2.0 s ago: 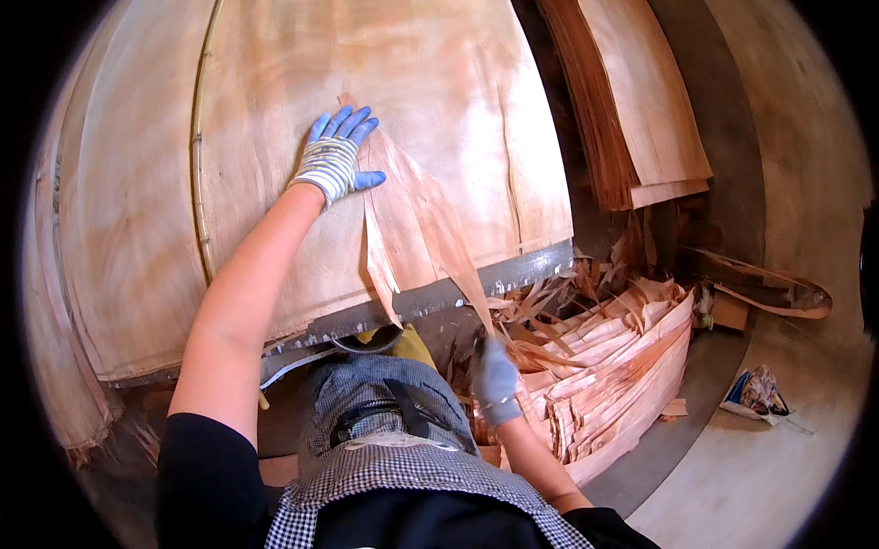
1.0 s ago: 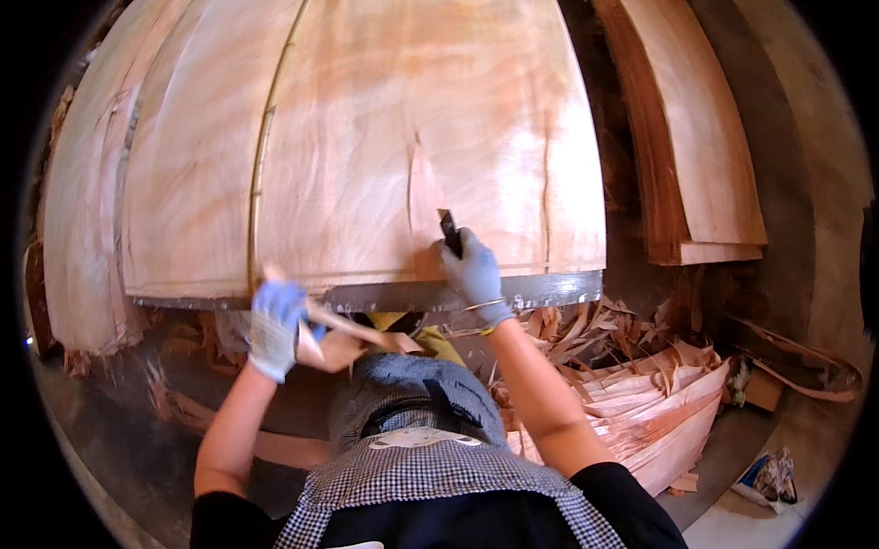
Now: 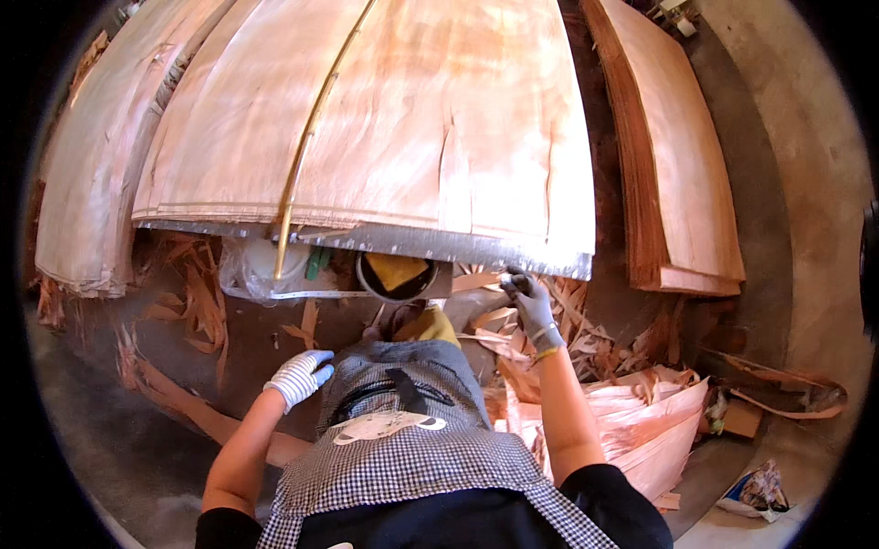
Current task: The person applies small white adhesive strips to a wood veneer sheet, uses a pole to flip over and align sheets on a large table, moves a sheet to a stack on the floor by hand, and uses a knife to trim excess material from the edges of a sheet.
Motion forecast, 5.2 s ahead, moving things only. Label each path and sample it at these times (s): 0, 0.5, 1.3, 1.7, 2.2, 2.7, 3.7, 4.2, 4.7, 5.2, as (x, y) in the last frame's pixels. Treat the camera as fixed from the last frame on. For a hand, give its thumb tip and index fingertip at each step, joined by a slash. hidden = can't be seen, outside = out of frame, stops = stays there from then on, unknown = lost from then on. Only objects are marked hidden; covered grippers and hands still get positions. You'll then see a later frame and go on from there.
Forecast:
long bamboo pole: (315, 117) (315, 117) (315, 117) (315, 117) (315, 117) (334, 86) (221, 269) (195, 201) (358, 242) (570, 248)
black utility knife: (516, 279) (516, 166) (477, 159) (480, 192) (506, 222) (517, 234) hidden hidden hidden (553, 352)
large veneer sheet with narrow patch: (405, 96) (405, 96) (405, 96) (405, 96) (405, 96) (405, 96) (257, 64) (238, 35) outside (594, 47)
small white adhesive strip: hidden (523, 209) (452, 145) (452, 138) (452, 138) (452, 138) (452, 138) (452, 138) (452, 138) hidden
left hand: (330, 368)/(329, 353) (438, 164)/(427, 134) (456, 168)/(462, 156) (399, 190)/(405, 168) (444, 231)/(435, 206) (318, 248)/(306, 257) (189, 165)/(183, 155) (267, 160)/(265, 162) (186, 185)/(195, 183) (363, 174)/(365, 178)
right hand: (507, 283)/(507, 273) (501, 168)/(501, 171) (475, 164)/(479, 165) (476, 196)/(475, 202) (500, 234)/(512, 228) (509, 232)/(506, 236) (359, 374)/(364, 361) (347, 385)/(355, 374) (352, 305)/(351, 318) (577, 295)/(565, 302)

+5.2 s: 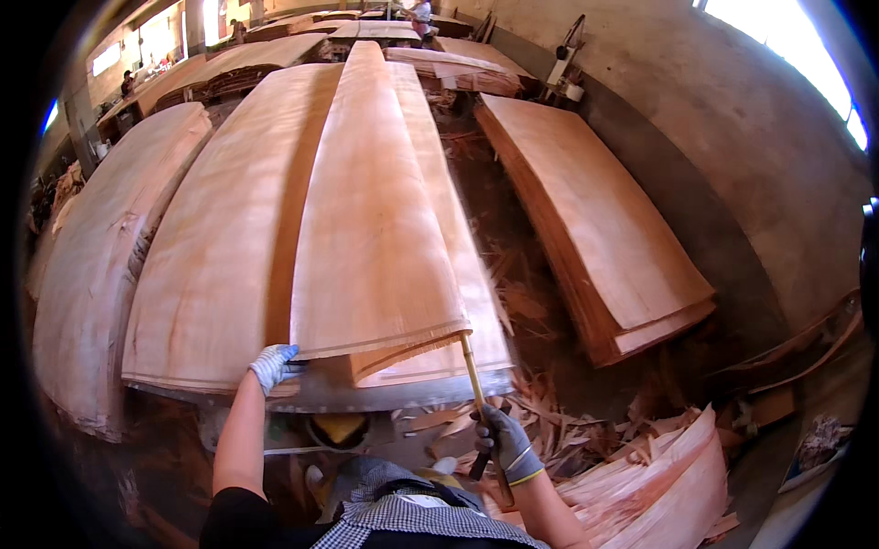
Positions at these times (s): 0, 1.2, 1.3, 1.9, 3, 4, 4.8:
long bamboo pole: (472, 371) hidden hidden hidden hidden hidden (690, 325)
large veneer sheet with narrow patch: (385, 213) (616, 224) (619, 224) (636, 229) (615, 240) (609, 289) (620, 284)
left hand: (294, 348)/(297, 351) (617, 315)/(612, 327) (617, 313)/(613, 327) (600, 350)/(599, 352) (595, 348)/(588, 349) (599, 342)/(594, 348) (611, 350)/(612, 357)
right hand: (488, 408)/(479, 418) (713, 311)/(712, 315) (715, 309)/(714, 312) (732, 285)/(732, 287) (700, 314)/(701, 314) (693, 315)/(692, 314) (692, 343)/(691, 339)

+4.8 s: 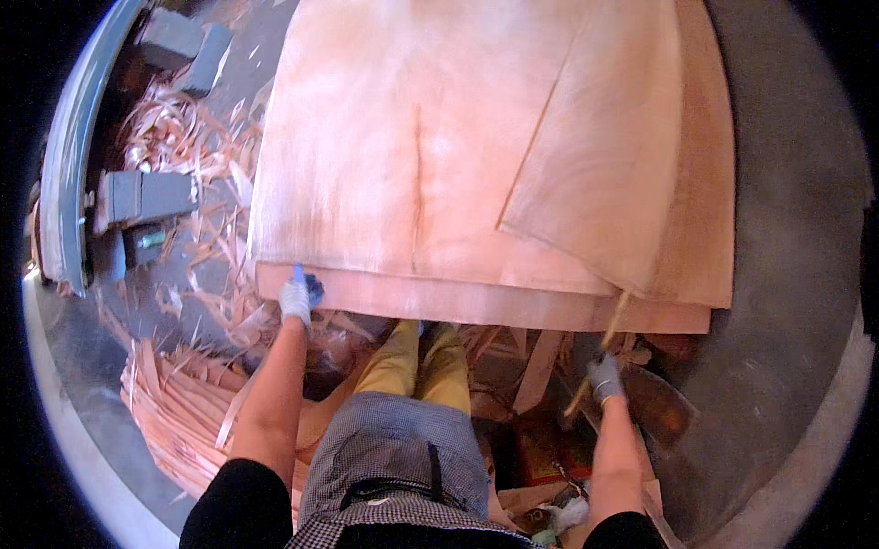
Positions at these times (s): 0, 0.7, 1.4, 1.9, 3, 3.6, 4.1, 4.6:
long bamboo pole: (611, 329) (661, 317) (749, 205) (642, 14) hidden hidden hidden (42, 216)
large veneer sheet with narrow patch: (474, 130) (515, 98) outside stops
small veneer scrap: (66, 237) (66, 237) (66, 237) (66, 237) (66, 237) (66, 237) (85, 207) hidden
left hand: (299, 269)/(313, 279) (436, 284)/(431, 259) (444, 339)/(433, 322) (440, 368)/(433, 357) (119, 297)/(129, 286) (94, 329)/(100, 325) (71, 306)/(75, 302) (62, 283)/(65, 280)
right hand: (590, 360)/(604, 348) (637, 326)/(635, 329) (662, 394)/(661, 397) (626, 319)/(628, 330) (105, 266)/(113, 263) (81, 263)/(75, 257) (98, 213)/(97, 201) (80, 242)/(83, 236)

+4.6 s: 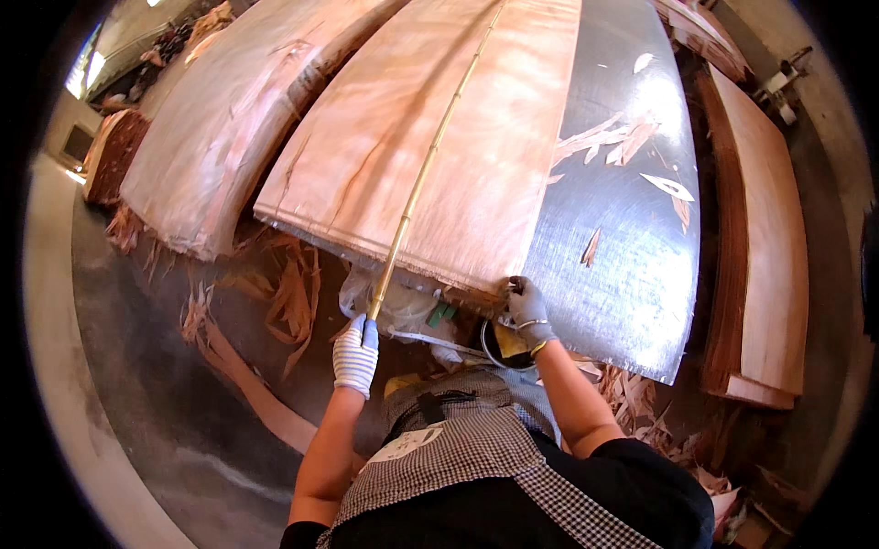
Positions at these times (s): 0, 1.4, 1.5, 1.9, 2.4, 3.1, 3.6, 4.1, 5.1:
long bamboo pole: (435, 144) (438, 107) (428, 115) (428, 115) (359, 272) hidden hidden hidden hidden
large veneer sheet with split end: (433, 130) (434, 119) (419, 120) (390, 112) (350, 120) (369, 89) (459, 126) (499, 111) (540, 127)
left hand: (371, 323)/(366, 316) (376, 255)/(376, 231) (407, 247)/(411, 230) (335, 178)/(347, 184) (295, 195)/(305, 204) (281, 215)/(302, 214) (316, 301)/(330, 297) (347, 265)/(364, 263) (403, 237)/(411, 240)
right hand: (514, 287)/(515, 280) (501, 276)/(504, 280) (471, 255)/(476, 260) (370, 289)/(369, 283) (369, 250)/(372, 253) (500, 243)/(498, 257) (624, 377)/(622, 390) (641, 367)/(641, 373) (677, 343)/(674, 354)

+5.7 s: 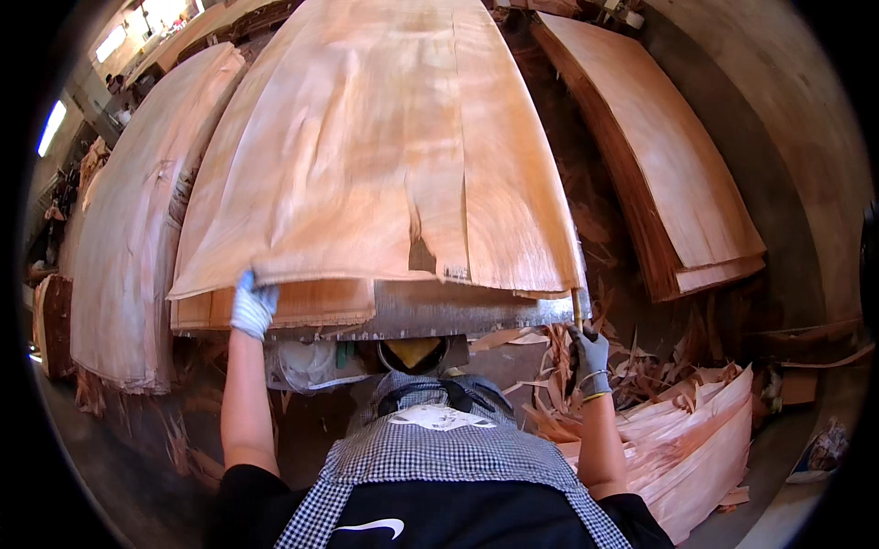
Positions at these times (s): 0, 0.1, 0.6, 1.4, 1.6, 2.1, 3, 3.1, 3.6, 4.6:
long bamboo pole: (577, 307) (581, 313) (597, 299) (540, 179) (458, 202) (285, 173) stops
black utility knife: hidden hidden hidden hidden hidden hidden hidden outside outside (431, 335)
large veneer sheet with split end: (385, 144) (373, 139) (391, 159) (364, 156) (369, 183) stops
wide pink notched veneer piece: hidden hidden hidden hidden hidden outside outside outside outside (474, 310)
left hand: (245, 275)/(256, 273) (258, 298)/(270, 296) (276, 311)/(285, 314) (279, 315)/(294, 317) (315, 318)/(331, 333) (281, 278)/(273, 256) (541, 512)/(558, 507) (540, 520)/(555, 513) (579, 536)/(581, 521) (431, 296)/(434, 292)
right hand: (568, 329)/(570, 335) (576, 334)/(577, 341) (591, 300)/(592, 307) (553, 400)/(557, 406) (465, 393)/(476, 385) (432, 415)/(441, 410) outside outside outside (425, 340)/(437, 331)

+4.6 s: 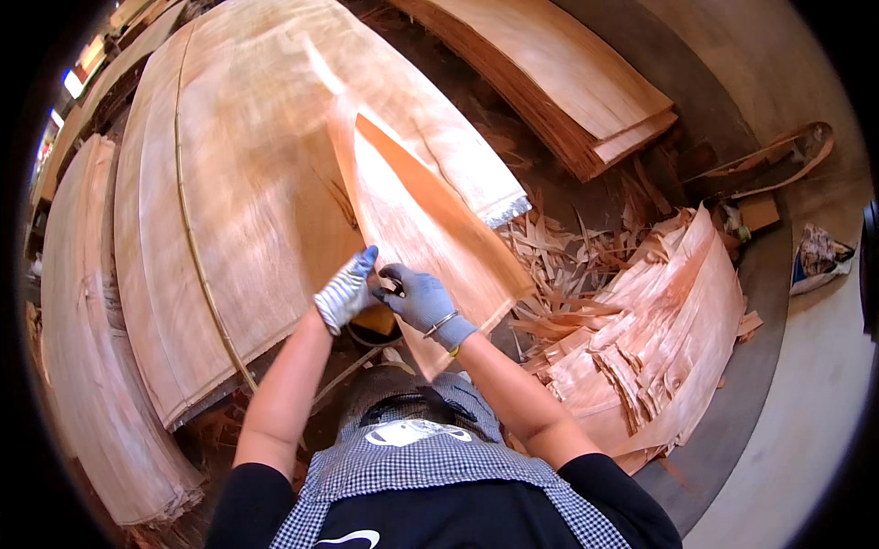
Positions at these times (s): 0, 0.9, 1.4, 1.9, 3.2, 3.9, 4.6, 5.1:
black utility knife: (391, 284) (392, 284) (488, 188) (492, 205) (341, 189) (412, 209) (412, 212) (463, 265)
wide pink notched veneer piece: (419, 226) (317, 209) (381, 165) (378, 177) (378, 162) stops
left hand: (375, 249)/(377, 246) (296, 279)/(301, 277) (312, 201)/(305, 207) (327, 215)/(314, 221) (335, 176)/(338, 161) (339, 183)/(329, 154) (404, 191)/(397, 170) (403, 198)/(399, 176)
right hand: (389, 291)/(396, 278) (406, 277)/(402, 262) (473, 189)/(476, 192) (485, 207)/(492, 208) (343, 194)/(353, 197) (417, 218)/(422, 211) (413, 210)/(416, 203) (471, 273)/(462, 266)

